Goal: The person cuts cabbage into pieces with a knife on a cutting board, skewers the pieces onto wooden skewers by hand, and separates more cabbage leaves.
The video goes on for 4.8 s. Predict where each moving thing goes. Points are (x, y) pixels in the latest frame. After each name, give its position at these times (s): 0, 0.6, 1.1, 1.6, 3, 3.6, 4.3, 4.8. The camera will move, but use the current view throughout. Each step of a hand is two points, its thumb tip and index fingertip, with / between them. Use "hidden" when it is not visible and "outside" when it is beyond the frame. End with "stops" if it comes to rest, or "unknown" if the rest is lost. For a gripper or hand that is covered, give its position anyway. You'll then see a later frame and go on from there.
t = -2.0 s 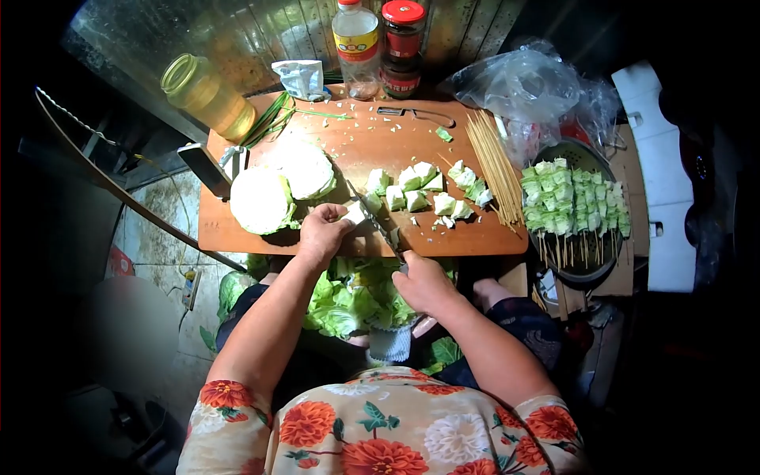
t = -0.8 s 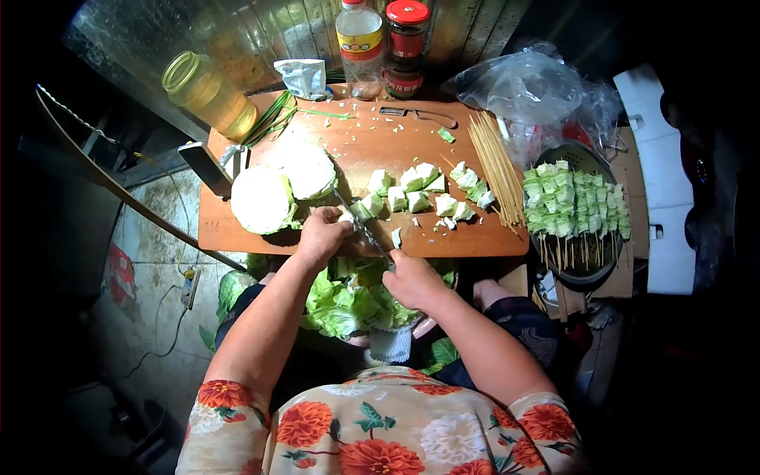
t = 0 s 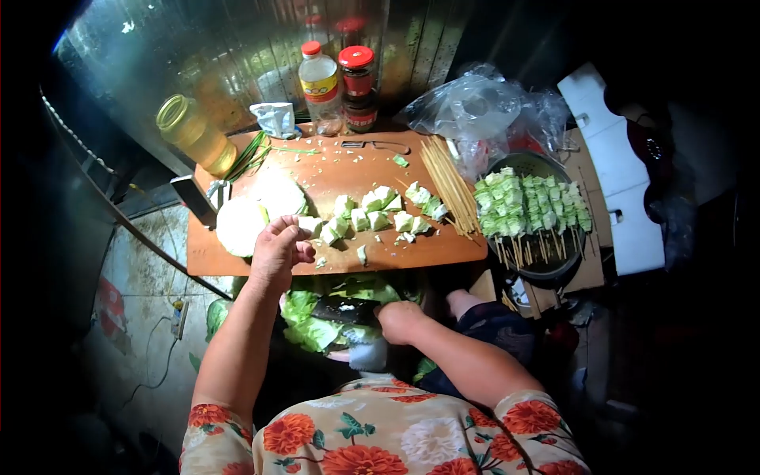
wooden skewer with cabbage pieces: (426, 201) (426, 204) (340, 238) (325, 241) (327, 244) (321, 236) (306, 246) (306, 244)
pale cabbage chunk: (309, 226) (321, 207) (283, 191) (266, 191) (287, 198) (286, 200) (276, 212) (280, 209)
left hand: (298, 225)/(301, 220) (333, 225)/(327, 207) (294, 202)/(287, 192) (278, 201)/(269, 191) (295, 200)/(291, 196) (281, 193)/(286, 188) (279, 197)/(300, 205) (285, 199)/(307, 209)
right hand: (390, 329)/(387, 322) (446, 224)/(452, 222) (369, 269)/(373, 265) (354, 274)/(357, 269) (352, 276)/(357, 278) (349, 272)/(354, 272) (332, 288)/(333, 291) (326, 278)/(319, 291)

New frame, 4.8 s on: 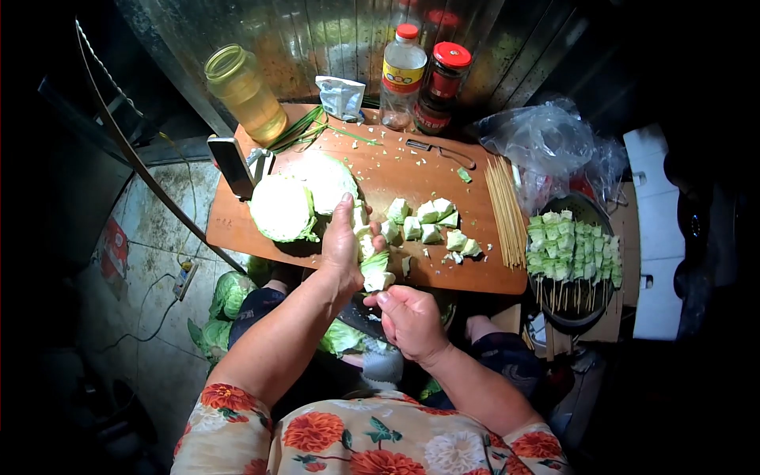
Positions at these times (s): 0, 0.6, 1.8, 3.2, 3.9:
wooden skewer with cabbage pieces: (373, 259) (379, 249) (620, 266) (628, 263) (628, 263)
pale cabbage chunk: (360, 217) (363, 211) (625, 249) (637, 247) (637, 247)
white-green cabbage wedge: hidden hidden (400, 234) (400, 234) (377, 234)
left hand: (347, 195)/(368, 210) (336, 187)/(368, 193) (407, 251)/(405, 241) (395, 219)/(390, 212) (378, 240)/(375, 232)
right hand: (380, 296)/(368, 307) (391, 302)/(390, 305) (613, 299)/(610, 302) (577, 283)/(585, 265) (464, 276)/(471, 261)

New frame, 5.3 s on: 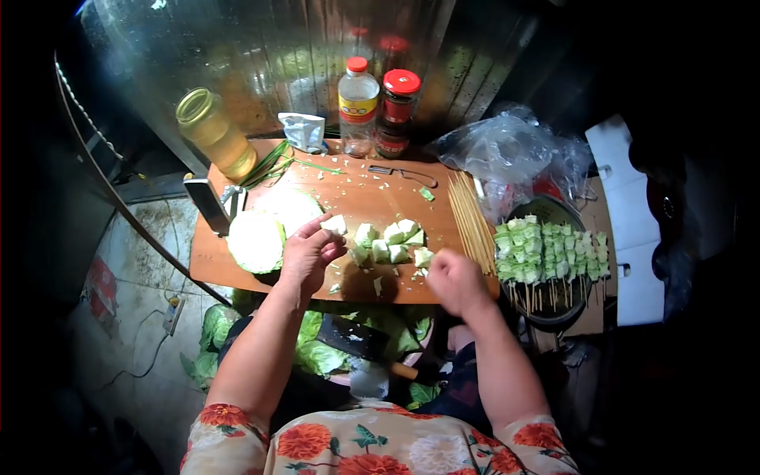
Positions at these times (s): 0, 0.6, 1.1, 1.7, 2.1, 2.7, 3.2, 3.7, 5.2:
wooden skewer: hidden (351, 261) (357, 263) (370, 245) (368, 244) (396, 229) (393, 233) (364, 256) (346, 256)
white-green cabbage wedge: (334, 226) (314, 217) (325, 219) (377, 259) (380, 257) (407, 248) (405, 252) (379, 272) (367, 280)
light green cabbage chunk: (361, 254) (361, 254) (361, 254) hidden hidden (359, 252) (365, 257) (331, 215) (317, 215)
left hand: (329, 231)/(330, 217) (318, 229)/(308, 206) (328, 232)/(321, 207) (377, 272)/(376, 244) (364, 257)/(371, 239) (361, 260)/(355, 251) (372, 269)/(356, 254) (326, 223)/(328, 209) (310, 216)/(303, 206)
right hand: (432, 268)/(436, 272) (387, 304)/(382, 298) (383, 300)/(378, 298) (383, 284)/(376, 288) (386, 272)/(377, 282) (416, 272)/(403, 278) (412, 278)/(402, 284) (389, 296)/(389, 302) (380, 302)/(375, 305)

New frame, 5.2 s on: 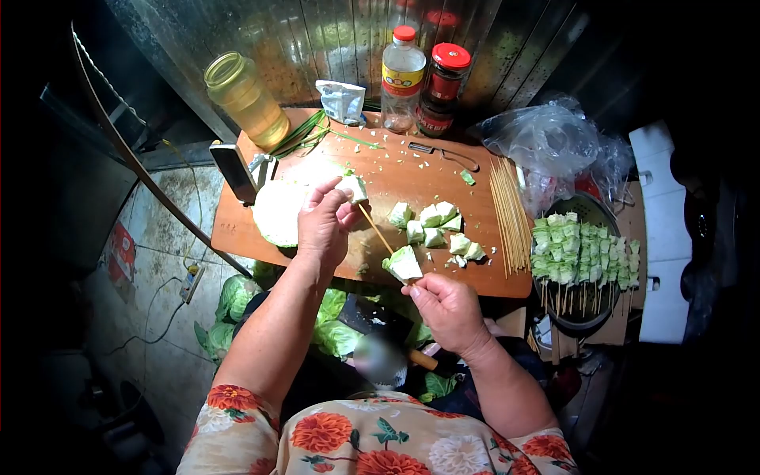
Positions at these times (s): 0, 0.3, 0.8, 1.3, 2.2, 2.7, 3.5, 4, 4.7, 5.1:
wooden skewer: (381, 236) (385, 237) (404, 236) (417, 221) (454, 220) (414, 229) (405, 228) (412, 226) (375, 233) (378, 242)
white-green cabbage wedge: (403, 264) (402, 264) (414, 254) (428, 241) (464, 243) (426, 250) (417, 255) (420, 251) (388, 253) (387, 261)
light green cabbage chunk: (351, 189) (362, 195) (401, 227) (411, 214) (453, 214) (413, 224) (402, 224) (411, 222) (371, 227) (373, 236)
leafy green cabbage chunk: (400, 215) (400, 215) (400, 215) (403, 217) (409, 219) (386, 176) (385, 182) (403, 194) (360, 203) (365, 211)
left hand: (345, 190)/(338, 178) (355, 195)/(348, 183) (396, 228)/(392, 216) (386, 204)/(385, 192) (401, 221)/(397, 220) (378, 183)/(373, 169) (381, 196)/(376, 173) (396, 206)/(392, 184) (336, 176)/(368, 184) (351, 189)/(371, 200)
right hand: (414, 289)/(407, 292) (412, 287)/(402, 292) (416, 277)/(407, 282) (434, 265)/(423, 271) (469, 268)/(455, 269) (435, 278)/(424, 281) (424, 281)/(412, 288) (426, 274)/(413, 281) (400, 288)/(394, 294) (397, 292)/(390, 296)

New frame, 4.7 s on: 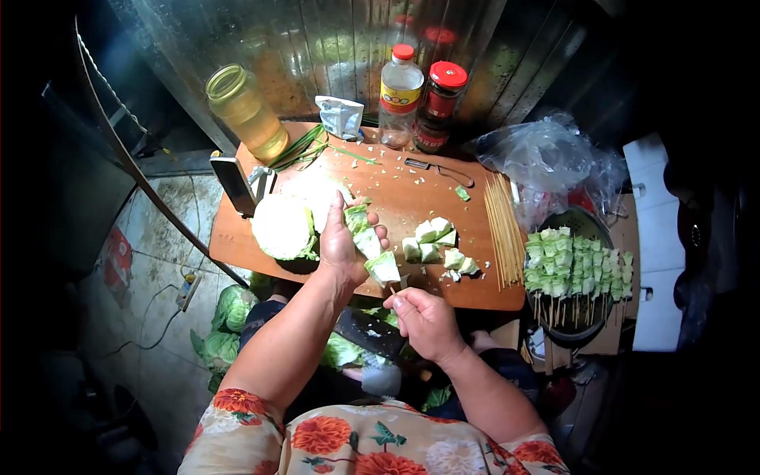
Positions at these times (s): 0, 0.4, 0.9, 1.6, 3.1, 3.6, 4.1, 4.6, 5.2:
wooden skewer: (372, 249) (380, 256) (412, 248) (482, 232) (409, 250) (410, 256) (401, 250) (381, 255) (388, 258)
white-green cabbage wedge: (384, 268) (389, 274) (421, 265) (490, 253) (425, 274) (421, 282) (414, 277) (393, 280) (398, 282)
light green cabbage chunk: (368, 243) (376, 251) (410, 243) (482, 230) (409, 251) (410, 257) (401, 250) (381, 256) (388, 259)
leafy green cabbage chunk: (357, 220) (363, 228) (388, 223) (454, 208) (394, 230) (396, 235) (385, 228) (370, 235) (376, 241)
small pale cabbage chunk: (411, 248) (411, 248) (411, 248) (416, 250) (375, 194) (388, 210) (372, 205) (360, 214) (368, 224)
left hand: (334, 193)/(365, 200) (348, 206)/(368, 217) (363, 202)/(389, 211) (415, 258)/(402, 248) (371, 203)/(365, 187) (375, 211)/(372, 205) (350, 187)/(354, 183) (346, 194)/(367, 202) (358, 212)/(371, 217)
right hand: (395, 302)/(389, 308) (393, 306)/(386, 309) (411, 288)/(399, 294) (464, 278)/(447, 285) (424, 298)/(411, 306) (419, 306)/(412, 310) (418, 299)/(412, 303) (401, 305)/(396, 312) (395, 310)/(390, 316)

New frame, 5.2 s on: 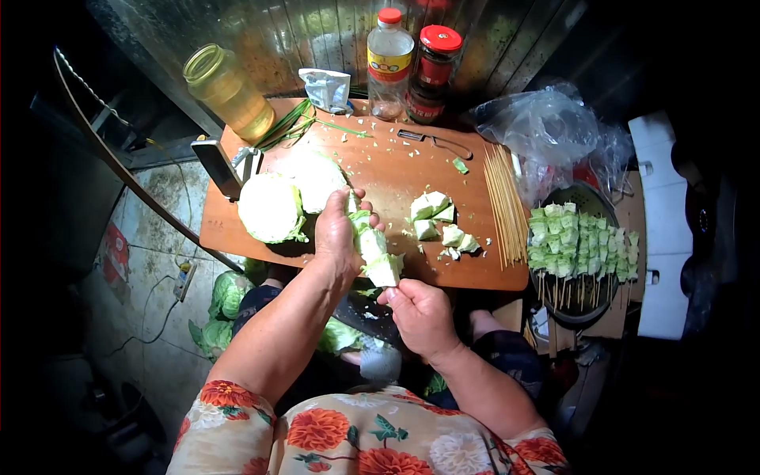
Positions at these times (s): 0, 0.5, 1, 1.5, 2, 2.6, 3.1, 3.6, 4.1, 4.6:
wooden skewer: (372, 243) (376, 241) (369, 234) (582, 180) (636, 266) (636, 260) (635, 261) (642, 260) stops
white-green cabbage wedge: (384, 271) (387, 270) (378, 272) (592, 214) (636, 278) (637, 273) (636, 273) (647, 274) (647, 274) hidden
light green cabbage chunk: (372, 245) (377, 244) (365, 242) (594, 189) (638, 265) (638, 260) (636, 261) (648, 261) (648, 261) hidden
leafy green cabbage chunk: (361, 222) (367, 223) (353, 217) (597, 168) (640, 253) (639, 249) (637, 250) (649, 252) (649, 252) hidden
small pale cabbage chunk: (353, 203) (359, 204) (347, 197) (600, 147) (641, 241) (640, 240) (638, 240) (649, 242) (649, 242) hidden
left hand: (346, 189)/(360, 194) (352, 188)/(367, 194) (323, 171)/(360, 172) (382, 197)/(381, 193) (410, 226)/(410, 217) (422, 230)/(424, 224) (413, 222)/(413, 217) (423, 226)/(417, 224) (431, 238)/(418, 236) (443, 256)/(428, 250)
right hand: (389, 296)/(383, 302) (392, 286)/(384, 295) (388, 292)/(384, 291) (557, 234)/(547, 227) (623, 286)/(621, 289) (617, 287)/(615, 290) (615, 290)/(620, 287) (510, 277)/(516, 260) (484, 264)/(487, 253) (500, 242)/(502, 247)

